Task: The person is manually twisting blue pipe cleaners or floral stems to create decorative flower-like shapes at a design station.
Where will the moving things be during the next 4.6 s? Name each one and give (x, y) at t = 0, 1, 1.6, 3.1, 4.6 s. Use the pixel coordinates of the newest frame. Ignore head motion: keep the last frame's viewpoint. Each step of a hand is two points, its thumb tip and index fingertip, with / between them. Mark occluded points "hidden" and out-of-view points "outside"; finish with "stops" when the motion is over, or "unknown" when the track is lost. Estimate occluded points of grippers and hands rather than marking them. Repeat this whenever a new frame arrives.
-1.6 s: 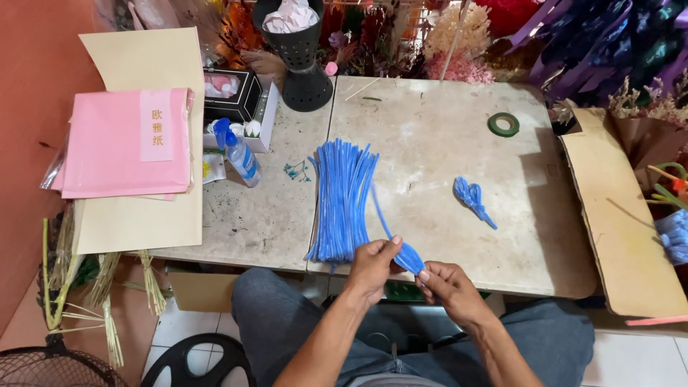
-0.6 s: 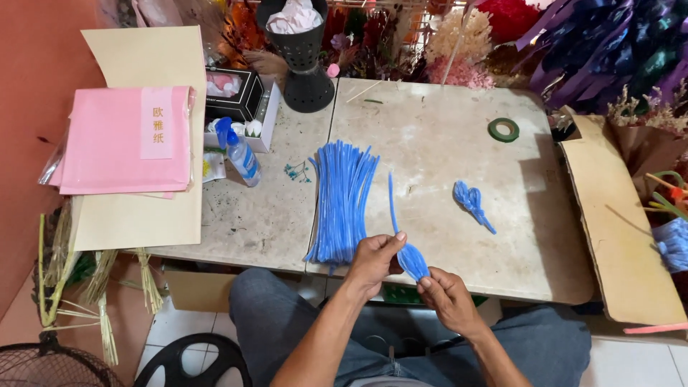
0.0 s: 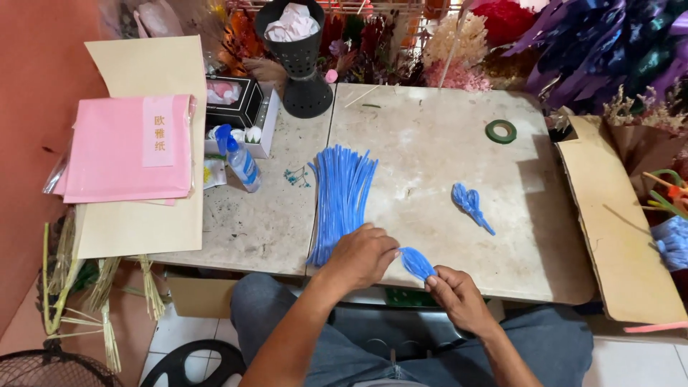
blue pipe cleaner petal: (417, 264) (413, 249) (414, 248) (409, 251) (397, 274)
left hand: (399, 252)/(396, 253) (412, 264)/(410, 260) (409, 267)/(408, 255) (403, 267)/(399, 267) (408, 287)/(410, 253)
right hand: (429, 278)/(431, 294) (419, 263)/(423, 282) (418, 261)/(422, 283) (416, 261)/(412, 282) (410, 281)/(419, 298)

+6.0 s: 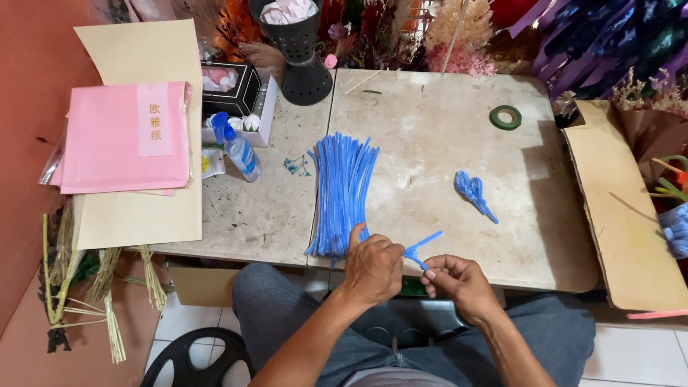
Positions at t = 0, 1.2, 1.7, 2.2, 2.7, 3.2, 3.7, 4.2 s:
blue pipe cleaner petal: (412, 255) (408, 252) (406, 256) (405, 260) (415, 268) (407, 239) (417, 264) (421, 268)
left hand: (398, 258)/(398, 264) (407, 253)/(409, 252) (407, 265)/(409, 268) (407, 262)/(409, 265) (404, 262)/(410, 264) (411, 252)/(411, 260) (411, 270)/(410, 273) (414, 281)/(412, 288)
right hand: (428, 273)/(423, 268) (420, 258)/(415, 258) (419, 255)/(423, 252) (415, 263)/(414, 249) (421, 259)/(423, 286) (399, 284)/(398, 307) (431, 244)/(419, 257) (437, 245)/(421, 259)

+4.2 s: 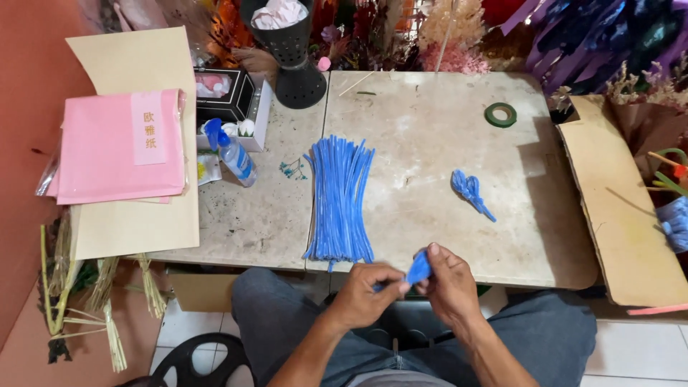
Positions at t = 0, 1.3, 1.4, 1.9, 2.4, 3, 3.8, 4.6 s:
left hand: (410, 283)/(408, 290) (410, 270)/(412, 259) (407, 272)/(412, 269) (408, 257)/(392, 274) (414, 257)/(399, 276) (405, 242)/(403, 262) (415, 267)/(415, 254) (406, 256)/(407, 267)
right hand: (433, 246)/(418, 260) (418, 279)/(414, 277) (419, 281)/(415, 280) (405, 297)/(414, 301) (416, 296)/(399, 299) (405, 286)/(399, 283) (410, 282)/(412, 294) (412, 289)/(406, 296)

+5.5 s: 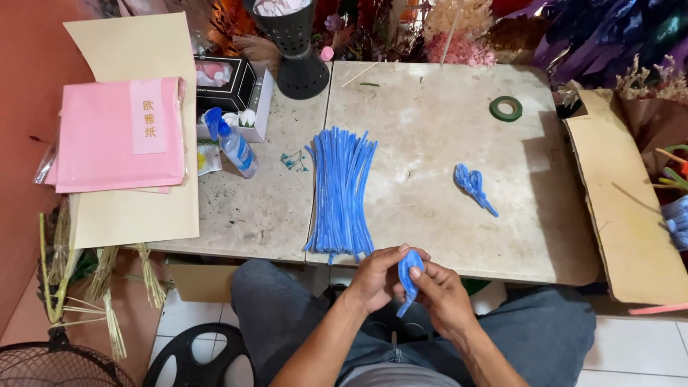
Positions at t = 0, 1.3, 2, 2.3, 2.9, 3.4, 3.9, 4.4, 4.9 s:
blue pipe cleaner petal: (409, 273) (407, 265) (413, 251) (401, 245) (414, 251) (413, 269) (419, 267) (417, 266) (426, 271)
left hand: (407, 245)/(425, 260) (400, 229)/(412, 243) (411, 248)/(407, 238) (409, 249)/(399, 246) (415, 253)/(413, 254) (414, 264)/(407, 264) (419, 270)/(419, 270) (410, 262)/(415, 265) (417, 286)/(420, 288)
right hand: (412, 270)/(404, 280) (409, 284)/(395, 284) (415, 270)/(412, 263) (413, 273)/(407, 274) (414, 270)/(406, 269) (420, 257)/(418, 266) (427, 249)/(422, 257) (428, 248)/(432, 263) (435, 249)/(444, 270)

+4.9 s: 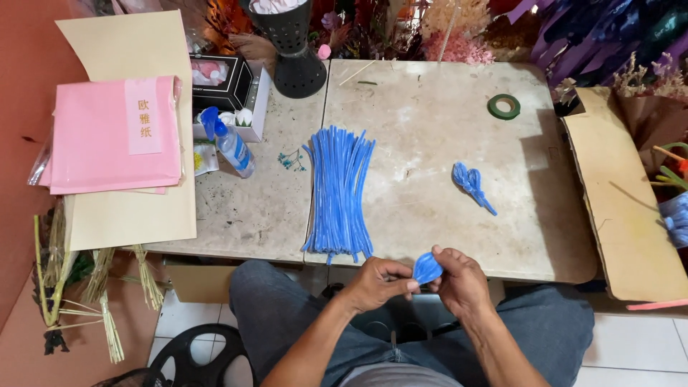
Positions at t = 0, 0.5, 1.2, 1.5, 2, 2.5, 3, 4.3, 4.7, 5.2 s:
blue pipe cleaner petal: (426, 270) (416, 246) (409, 264) (409, 261) (409, 256) (406, 266) (413, 264) (405, 237) (452, 197) (432, 195)
left hand: (417, 285)/(420, 287) (414, 273)/(414, 279) (408, 241)/(390, 263) (409, 239)/(401, 259) (411, 238)/(406, 252) (413, 237)/(401, 256) (410, 234)/(419, 244) (412, 243)/(411, 260) (418, 254)/(415, 247) (353, 217)/(352, 218)
right hand: (435, 247)/(444, 268) (409, 260)/(399, 258) (408, 276)/(408, 285) (408, 270)/(411, 281) (412, 265)/(413, 253) (407, 285)/(404, 297) (417, 266)/(399, 276) (405, 275)/(410, 291) (457, 217)/(449, 227) (472, 215)/(484, 225)

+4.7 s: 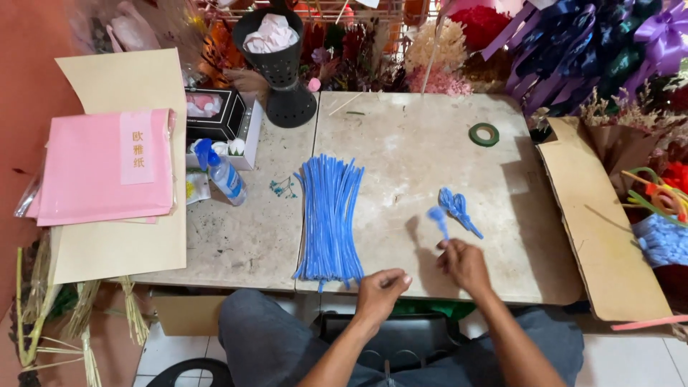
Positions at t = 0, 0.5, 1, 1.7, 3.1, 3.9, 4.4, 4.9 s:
blue pipe cleaner petal: (440, 221) (421, 220) (421, 212) (476, 207) stops
pair of blue pipe cleaners: hidden hidden hidden hidden (363, 223) (429, 245) (402, 257) (324, 283)
left hand: (409, 279)/(405, 272) (344, 243)/(344, 244) (330, 234)/(317, 231) (332, 224)/(329, 223) (364, 235)/(367, 238) (399, 270)/(401, 264) (386, 269)/(389, 266) (382, 278)/(386, 280)
right hand: (445, 242)/(438, 251) (460, 240)/(472, 249) (419, 228)/(426, 235) (464, 234)/(469, 236) (371, 309)/(375, 284) (415, 250)/(406, 254) (410, 276)/(415, 273) (398, 278)/(407, 285)

